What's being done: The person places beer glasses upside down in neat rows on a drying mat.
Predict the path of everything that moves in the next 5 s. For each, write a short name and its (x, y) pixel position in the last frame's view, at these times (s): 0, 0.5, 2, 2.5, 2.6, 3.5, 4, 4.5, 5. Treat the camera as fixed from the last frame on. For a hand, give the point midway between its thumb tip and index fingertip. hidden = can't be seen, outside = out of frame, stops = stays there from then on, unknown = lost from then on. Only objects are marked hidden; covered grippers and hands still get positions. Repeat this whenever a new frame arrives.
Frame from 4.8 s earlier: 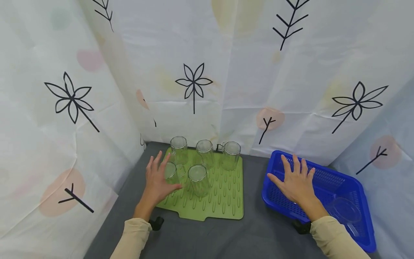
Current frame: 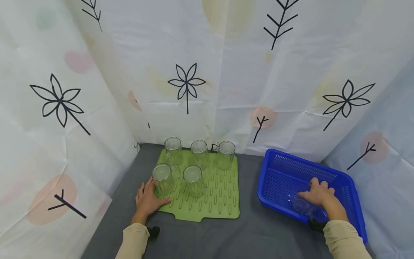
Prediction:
clear glass beer mug: (307, 206) hidden (287, 194) (288, 190) (288, 188) (279, 171) (273, 169) (262, 168) (251, 169)

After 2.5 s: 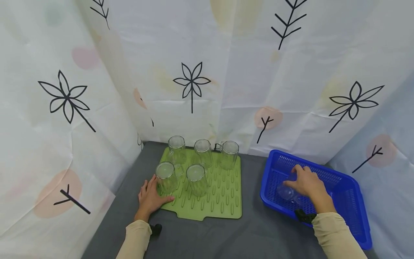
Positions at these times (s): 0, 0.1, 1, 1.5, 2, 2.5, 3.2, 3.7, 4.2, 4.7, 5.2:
clear glass beer mug: (291, 191) (292, 189) (282, 172) (276, 170) (266, 169) (254, 169) (244, 169) (238, 169) (236, 169) (231, 170) (228, 168)
right hand: (288, 180) (290, 177) (286, 163) (282, 159) (272, 160) (261, 162) (250, 163) (246, 163) (245, 164) (241, 163) (237, 163)

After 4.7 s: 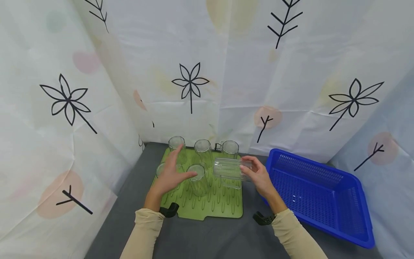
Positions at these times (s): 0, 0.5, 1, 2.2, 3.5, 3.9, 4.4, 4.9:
clear glass beer mug: (231, 169) (228, 168) (226, 167) (225, 171) (227, 171) (229, 178) (228, 182) (229, 182)
left hand: (188, 158) (207, 158) (217, 160) (223, 166) (232, 168) (236, 174) (237, 178) (237, 178)
right hand: (241, 163) (237, 162) (237, 162) (232, 166) (242, 160) (246, 160) (249, 160) (248, 163)

